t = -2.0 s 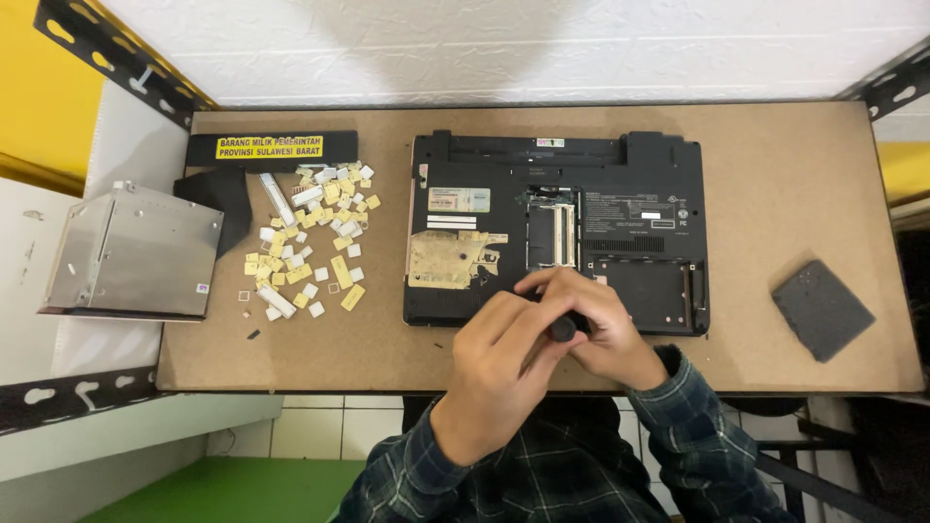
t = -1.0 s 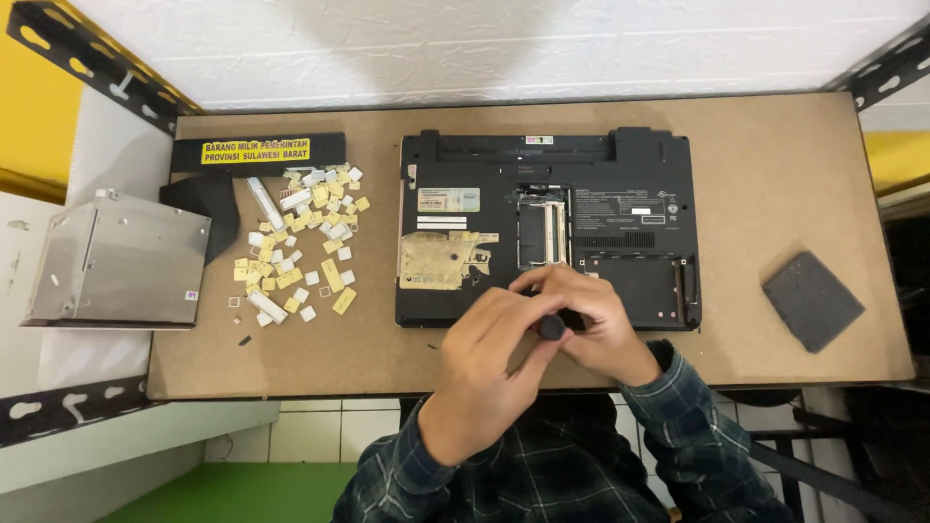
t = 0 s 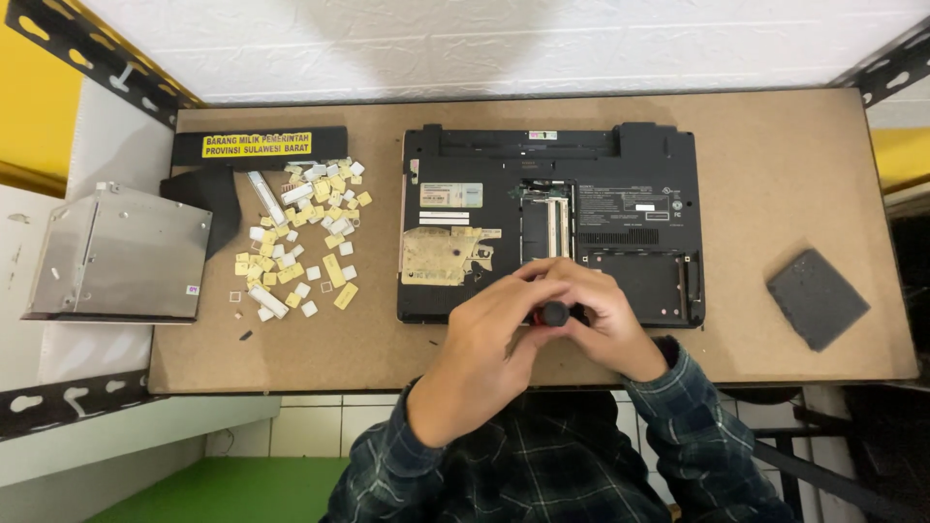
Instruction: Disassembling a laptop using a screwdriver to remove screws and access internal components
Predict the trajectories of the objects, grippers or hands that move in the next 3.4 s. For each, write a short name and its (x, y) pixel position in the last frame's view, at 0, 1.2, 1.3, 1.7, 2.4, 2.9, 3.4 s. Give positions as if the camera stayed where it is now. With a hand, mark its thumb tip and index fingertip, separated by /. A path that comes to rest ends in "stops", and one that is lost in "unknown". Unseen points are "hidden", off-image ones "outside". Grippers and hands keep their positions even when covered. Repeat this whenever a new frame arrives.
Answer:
right hand: (562, 322)/(549, 321) (561, 316)/(529, 309) (561, 315)/(543, 323) (560, 331)/(534, 319) (558, 318)/(544, 323) (551, 320)/(530, 314) (550, 323)/(525, 308)

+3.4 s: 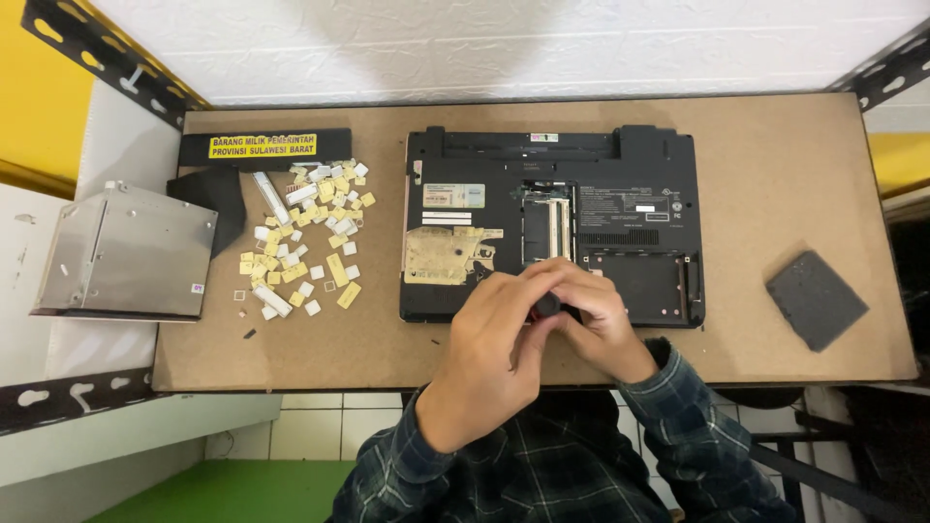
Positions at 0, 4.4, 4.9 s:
red and black screwdriver: (545, 307) (513, 330) (518, 331)
left hand: (553, 314)/(561, 272) (516, 329)/(522, 309) (524, 330)/(524, 310)
right hand: (551, 319)/(527, 305) (924, 414)/(912, 411) (922, 419)/(910, 418)

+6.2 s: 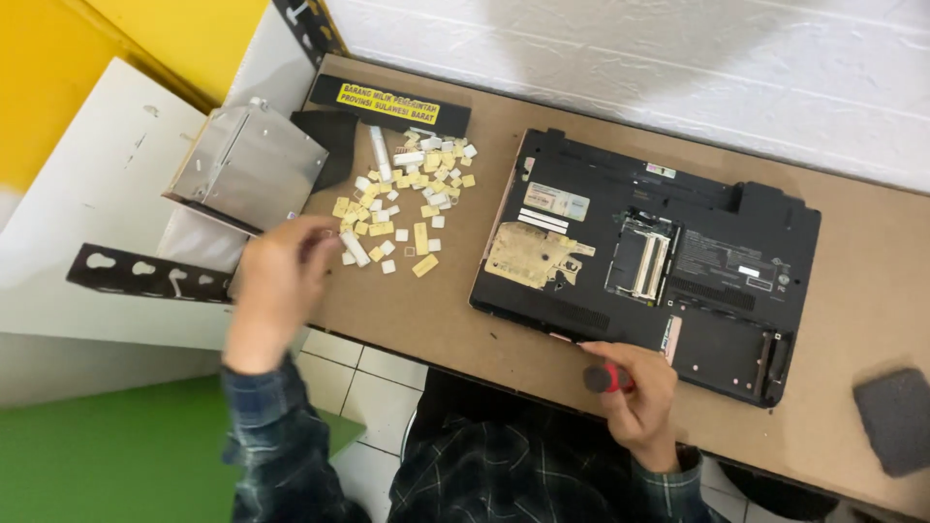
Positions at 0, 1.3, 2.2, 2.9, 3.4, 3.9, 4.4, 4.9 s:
red and black screwdriver: (609, 376) (613, 374) (612, 375) (610, 375) (610, 376) (609, 377) (689, 391) (923, 384)
left hand: (333, 249)/(337, 228) (354, 170)/(363, 174) (373, 175)/(373, 178) (372, 169)/(376, 169) (370, 176)/(364, 178) (440, 199)/(442, 177) (488, 257)/(493, 253) (469, 253)/(474, 247)
right hand: (611, 383)/(590, 352) (606, 379)/(592, 354) (609, 384)/(593, 353) (612, 385)/(593, 354) (609, 385)/(591, 354) (614, 390)/(592, 355) (664, 392)/(638, 360) outside/(893, 360)

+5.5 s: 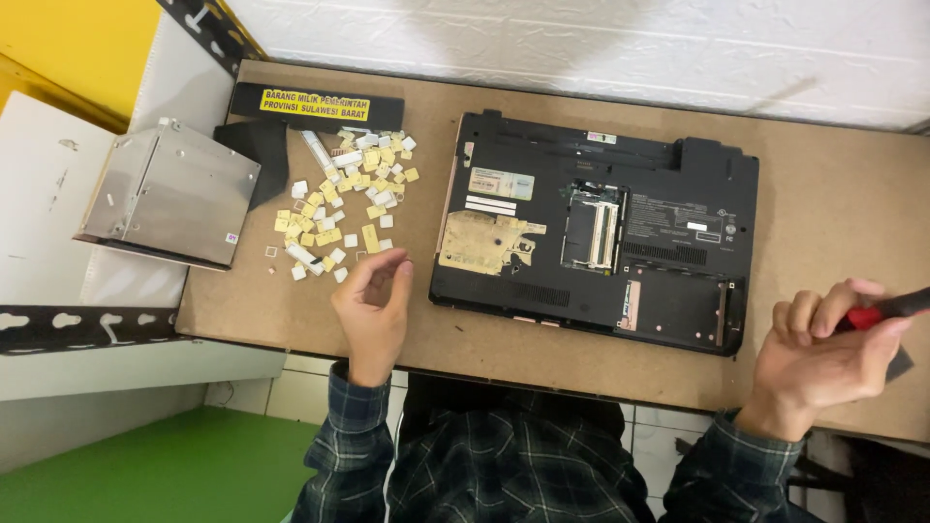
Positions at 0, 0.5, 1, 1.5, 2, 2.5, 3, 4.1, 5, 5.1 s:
red and black screwdriver: (876, 312) (879, 314) (882, 315) (905, 311) stops
left hand: (409, 266)/(406, 253) (418, 272)/(422, 266) (564, 309)/(573, 311) (625, 305)/(617, 330) (617, 307)/(618, 338) (610, 311)/(621, 327) (616, 315)/(620, 328) (620, 307)/(627, 302) (625, 318)/(617, 335) (621, 317)/(617, 333)

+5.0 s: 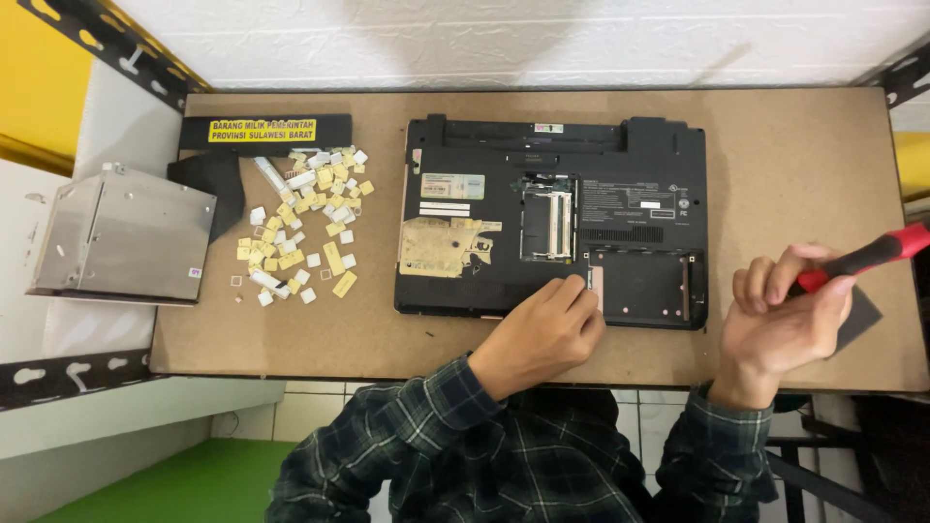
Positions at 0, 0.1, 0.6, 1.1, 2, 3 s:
left hand: (583, 304)/(577, 321) (578, 303)/(577, 319) (570, 287)/(580, 281) (593, 305)/(603, 296) (589, 303)/(593, 310) (574, 299)/(580, 318)

